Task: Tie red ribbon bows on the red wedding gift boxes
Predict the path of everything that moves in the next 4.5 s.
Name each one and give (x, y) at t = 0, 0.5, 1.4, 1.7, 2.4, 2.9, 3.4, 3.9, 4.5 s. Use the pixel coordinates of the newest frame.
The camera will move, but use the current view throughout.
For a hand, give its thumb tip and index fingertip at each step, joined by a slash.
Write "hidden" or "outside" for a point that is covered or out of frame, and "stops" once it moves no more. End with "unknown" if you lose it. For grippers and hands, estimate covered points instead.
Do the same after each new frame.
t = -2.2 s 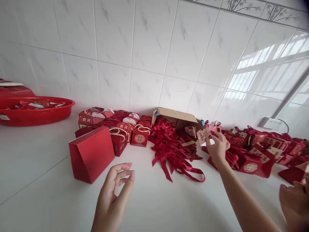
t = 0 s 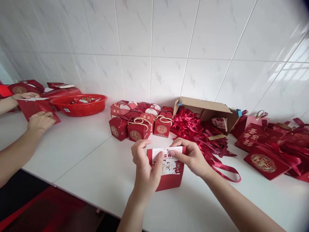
dark red handle strap: hidden hidden hidden hidden hidden hidden hidden (229, 153) (211, 160)
right hand: (171, 153)/(172, 151) (171, 153)/(172, 151) (174, 151)/(173, 150) (209, 126)/(203, 129) (214, 147)/(215, 145) (213, 151)/(213, 151) (223, 138)/(221, 138) (220, 137)/(215, 134) (202, 149)/(196, 145)

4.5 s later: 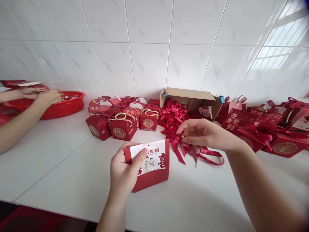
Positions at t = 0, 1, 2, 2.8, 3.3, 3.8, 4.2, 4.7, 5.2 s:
red tapered gift box: (150, 167) (164, 180) (175, 210) (168, 196) (163, 194) (166, 193) (165, 191) (162, 187) (152, 172)
white printed wedding card: (150, 158) (166, 182) (175, 208) (169, 192) (163, 187) (166, 185) (165, 183) (163, 177) (151, 163)
dark red handle strap: (192, 151) (196, 182) (189, 192) (174, 171) (185, 170) (179, 168) (175, 164) (187, 156) (161, 164)
left hand: (149, 148)/(140, 150) (159, 180)/(157, 181) (165, 204)/(160, 199) (165, 182)/(158, 175) (161, 171)/(156, 168) (162, 169)/(158, 168) (163, 166)/(158, 165) (158, 160)/(154, 160) (152, 152)/(145, 151)
right hand: (183, 140)/(178, 136) (183, 152)/(188, 151) (164, 159)/(167, 157) (159, 148)/(160, 151) (157, 154)/(159, 151) (156, 150)/(159, 147) (157, 147)/(159, 145) (171, 131)/(173, 130) (162, 155)/(159, 158)

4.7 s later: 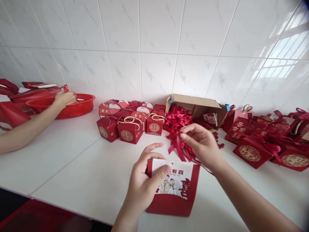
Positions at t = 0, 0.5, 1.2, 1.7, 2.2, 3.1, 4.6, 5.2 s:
red tapered gift box: (173, 189) (162, 174) (163, 173) (163, 174) (172, 166) (171, 156) (170, 165) (169, 165)
white printed wedding card: (173, 180) (161, 165) (163, 164) (165, 165) (172, 160) (170, 156) (169, 166) (169, 166)
dark red handle strap: (197, 161) (171, 167) (162, 174) (162, 173) (156, 164) (140, 163) (151, 207) (154, 210)
left hand: (169, 163)/(164, 163) (162, 154)/(155, 153) (162, 155)/(157, 154) (164, 161)/(158, 158) (157, 166)/(148, 154) (127, 162)/(126, 163) (162, 189)/(165, 194) (160, 191)/(162, 179)
right hand: (181, 136)/(183, 135) (173, 158)/(169, 161) (167, 158)/(167, 159) (166, 155)/(168, 148) (169, 155)/(179, 154) (173, 167)/(182, 170) (171, 188)/(178, 192) (172, 191)/(179, 197)

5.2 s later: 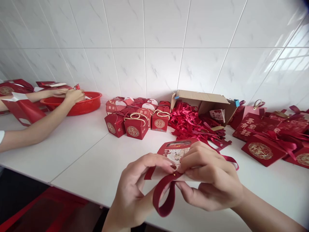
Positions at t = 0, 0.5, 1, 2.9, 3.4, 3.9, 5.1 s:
red tapered gift box: (175, 159) (173, 174) (172, 174) (287, 98) outside outside outside
white printed wedding card: (175, 160) (173, 167) (172, 167) (297, 99) (306, 127) outside outside
dark red handle strap: (163, 198) (159, 167) (160, 166) outside hidden hidden hidden
small red gift box with rope handles: (136, 126) (136, 126) (136, 126) (136, 126) (136, 126) (136, 126) (138, 137)
left hand: (168, 182)/(170, 171) (159, 160)/(160, 148) (163, 158)/(160, 148) unknown
right hand: (180, 182)/(188, 187) (171, 162)/(176, 150) (174, 160)/(185, 153) outside outside/(308, 109) unknown

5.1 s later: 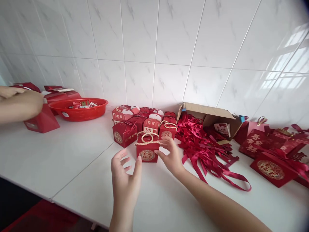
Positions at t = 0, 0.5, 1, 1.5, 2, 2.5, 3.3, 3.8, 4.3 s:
small red gift box with rope handles: (148, 148) (158, 156) (159, 155) (179, 170) (189, 181) (179, 169) (226, 179) (233, 181) (259, 189)
red satin ribbon: hidden hidden hidden hidden (216, 167) (213, 169) (288, 167) (265, 184) (263, 181)
left hand: (140, 156)/(128, 150) (156, 159)/(149, 148) (159, 160)/(144, 150) (175, 171)/(170, 167) (177, 182)/(171, 175) (171, 167)/(163, 159) (197, 177)/(195, 167) (212, 169)/(198, 160) (230, 179)/(221, 163)
right hand: (157, 149)/(161, 141) (189, 185)/(184, 171) (189, 190)/(182, 173) (190, 185)/(191, 169) (218, 157)/(215, 161) (205, 172)/(204, 176) (290, 144)/(286, 149) (256, 173)/(253, 168) (255, 173)/(254, 165)

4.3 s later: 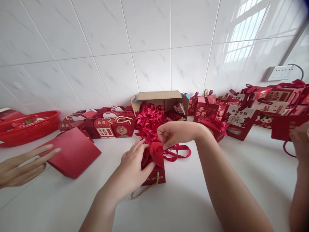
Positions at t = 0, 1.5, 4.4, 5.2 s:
small red gift box with rope handles: (153, 166) (144, 179) (141, 182) (141, 185)
red satin ribbon: (170, 155) (157, 166) (158, 181) (164, 182)
left hand: (152, 161)/(152, 148) (141, 164)/(146, 159) (124, 158)/(127, 155) (124, 162)/(129, 156)
right hand: (165, 150)/(166, 143) (151, 164)/(155, 156) (143, 132)/(153, 147) (134, 160)/(145, 156)

